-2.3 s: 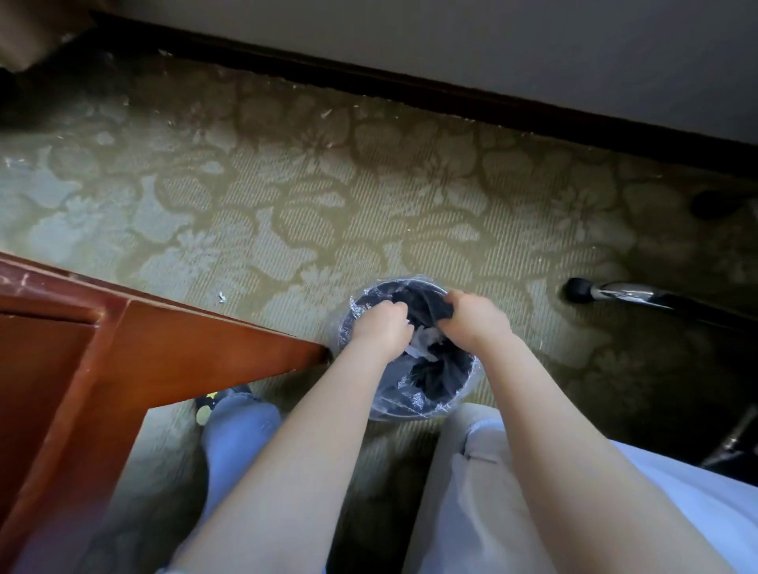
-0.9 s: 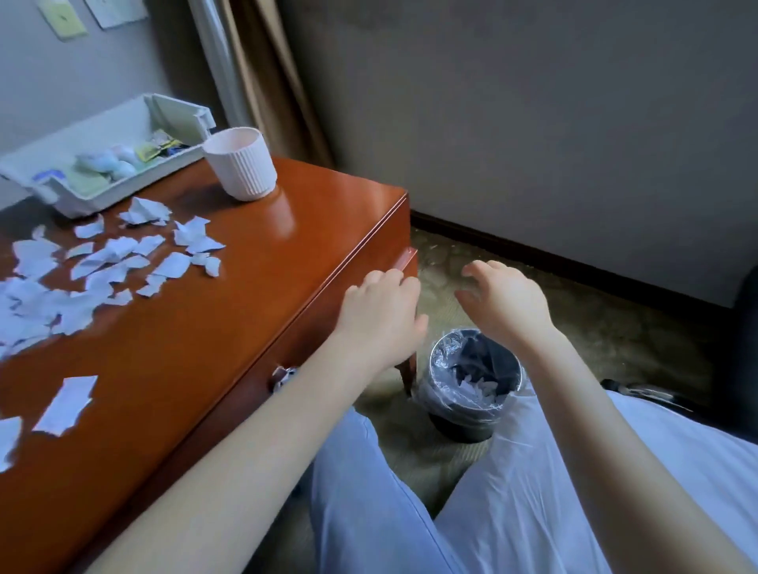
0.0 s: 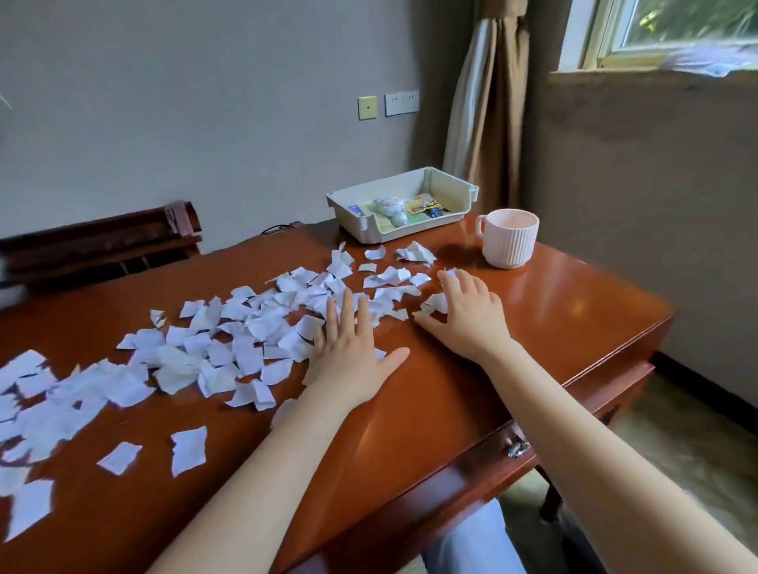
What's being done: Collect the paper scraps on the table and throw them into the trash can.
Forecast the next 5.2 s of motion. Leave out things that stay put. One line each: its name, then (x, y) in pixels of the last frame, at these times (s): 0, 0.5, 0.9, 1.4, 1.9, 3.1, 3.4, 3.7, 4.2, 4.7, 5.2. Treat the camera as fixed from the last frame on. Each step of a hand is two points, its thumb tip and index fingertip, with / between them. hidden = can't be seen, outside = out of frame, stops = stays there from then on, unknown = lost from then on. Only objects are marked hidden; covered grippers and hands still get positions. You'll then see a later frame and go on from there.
bunch of white paper scraps: (377, 308) (378, 308) (382, 311) (381, 297) (323, 254) (333, 299) (351, 264) (441, 257) (685, 335) (687, 430) (666, 452)
bunch of white paper scraps: (435, 303) (414, 293) (425, 282) (461, 261) (409, 285) (413, 260) (433, 235) (528, 240) outside (740, 445) (666, 500)
left hand: (406, 343)/(361, 290) (383, 307)/(371, 299) (381, 300)/(372, 308) (373, 300)/(375, 291) (318, 246)/(329, 244) (328, 286)/(323, 299) (344, 246)/(334, 269) (427, 233)/(421, 262) (666, 312)/(650, 340) (676, 418)/(664, 428) (661, 441)/(649, 446)
right hand: (416, 312)/(437, 271) (401, 294)/(404, 283) (418, 279)/(426, 278) (445, 252)/(446, 255) (395, 272)/(410, 277) (407, 260)/(406, 276) (423, 236)/(430, 256) (511, 236)/(518, 267) (742, 336)/(755, 368) (721, 448)/(726, 460) (666, 502)/(670, 514)

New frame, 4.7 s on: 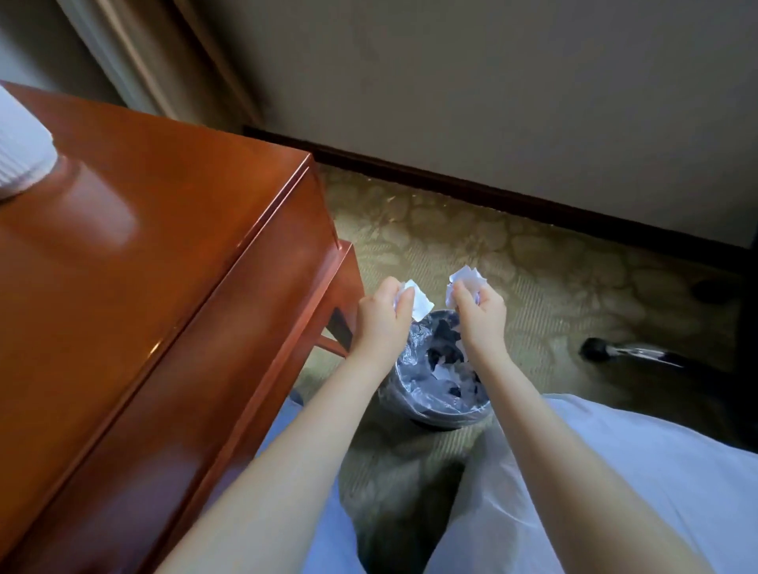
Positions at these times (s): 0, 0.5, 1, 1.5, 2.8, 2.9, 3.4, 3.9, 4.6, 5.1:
bunch of white paper scraps: (415, 301) (421, 310) (440, 316) (454, 362) hidden hidden hidden hidden hidden hidden
bunch of white paper scraps: (465, 284) (445, 333) (457, 360) hidden hidden hidden hidden hidden hidden hidden
left hand: (407, 286)/(396, 308) (417, 297)/(408, 311) (436, 303)/(429, 313) (451, 341)/(441, 334) (220, 305)/(188, 239) (53, 350)/(18, 262) outside outside outside unknown
right hand: (455, 290)/(458, 308) (446, 335)/(453, 340) (471, 326)/(473, 328) (480, 345)/(485, 340) (367, 258)/(381, 207) (252, 284)/(273, 223) outside outside outside outside

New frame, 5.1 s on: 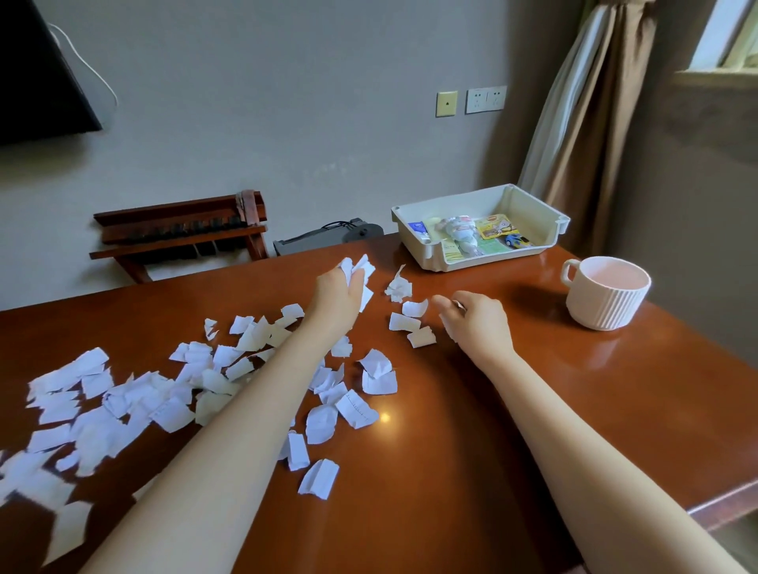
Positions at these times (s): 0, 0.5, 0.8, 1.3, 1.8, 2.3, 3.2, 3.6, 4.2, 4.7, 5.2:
bunch of white paper scraps: (358, 277) (399, 271) (509, 300) outside outside outside outside outside hidden hidden hidden
bunch of white paper scraps: (451, 317) (490, 326) (609, 373) outside outside outside outside hidden hidden hidden hidden
left hand: (357, 265)/(345, 260) (398, 259)/(380, 239) (514, 283)/(494, 269) outside outside outside outside outside outside outside (549, 435)/(520, 388)
right hand: (434, 293)/(451, 320) (484, 278)/(499, 330) (611, 315)/(619, 379) outside outside outside outside outside outside outside (632, 466)/(637, 411)

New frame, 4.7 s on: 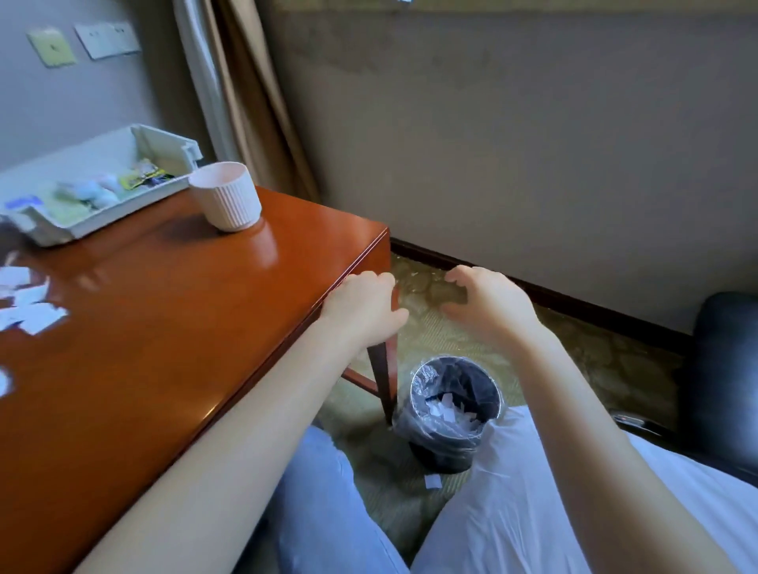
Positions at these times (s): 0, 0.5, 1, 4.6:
left hand: (408, 304)/(394, 283) (127, 332)/(106, 307) outside outside
right hand: (442, 299)/(445, 269) (206, 316)/(205, 272) outside outside

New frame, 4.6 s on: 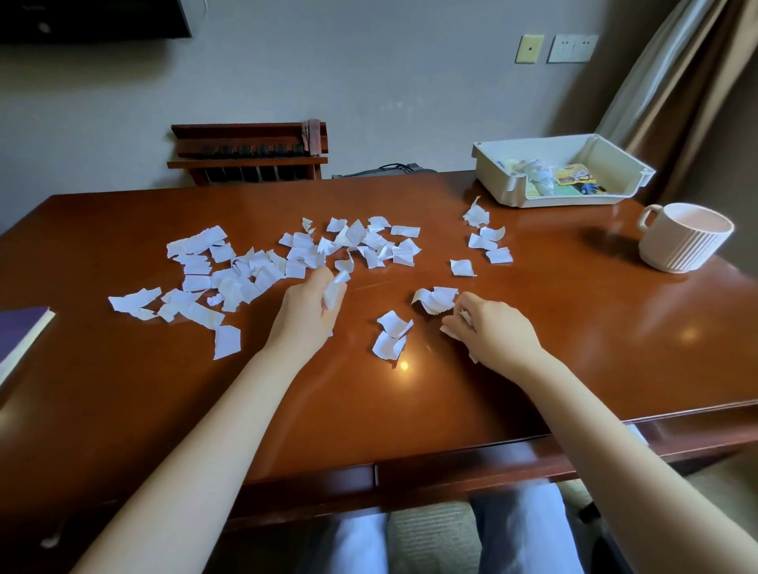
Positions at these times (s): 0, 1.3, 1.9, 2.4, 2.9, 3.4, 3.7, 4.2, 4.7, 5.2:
bunch of white paper scraps: (334, 290) outside outside outside outside outside hidden hidden hidden hidden
bunch of white paper scraps: (465, 320) outside outside outside outside hidden hidden hidden hidden hidden
left hand: (330, 290)/(329, 276) outside outside outside outside outside/(740, 566) outside outside outside (500, 303)/(483, 260)
right hand: (443, 314)/(461, 322) outside outside outside outside outside outside outside outside (548, 291)/(551, 264)

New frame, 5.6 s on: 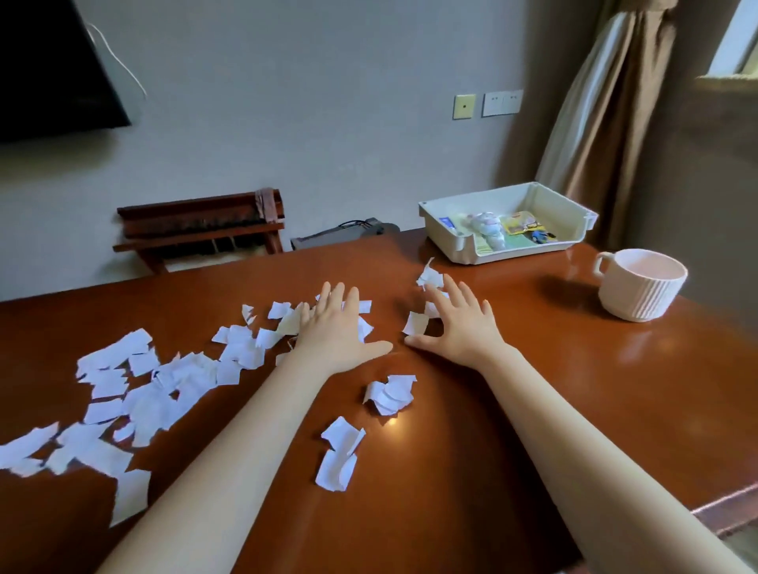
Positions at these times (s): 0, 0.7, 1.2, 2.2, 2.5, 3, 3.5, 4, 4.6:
bunch of white paper scraps: (353, 317) (363, 317) (360, 320) (344, 264) (339, 246) (483, 305) outside outside outside
bunch of white paper scraps: (431, 293) (415, 286) (420, 288) (431, 279) (443, 285) (601, 334) outside outside outside
left hand: (390, 338)/(354, 282) (376, 309)/(365, 306) (376, 325)/(363, 294) (349, 249)/(344, 269) (344, 238)/(340, 260) (490, 292)/(486, 323) outside outside outside
right hand: (404, 336)/(423, 281) (405, 303)/(408, 300) (391, 318)/(380, 295) (404, 268)/(432, 293) (413, 269)/(439, 300) (573, 307)/(577, 352) outside outside outside

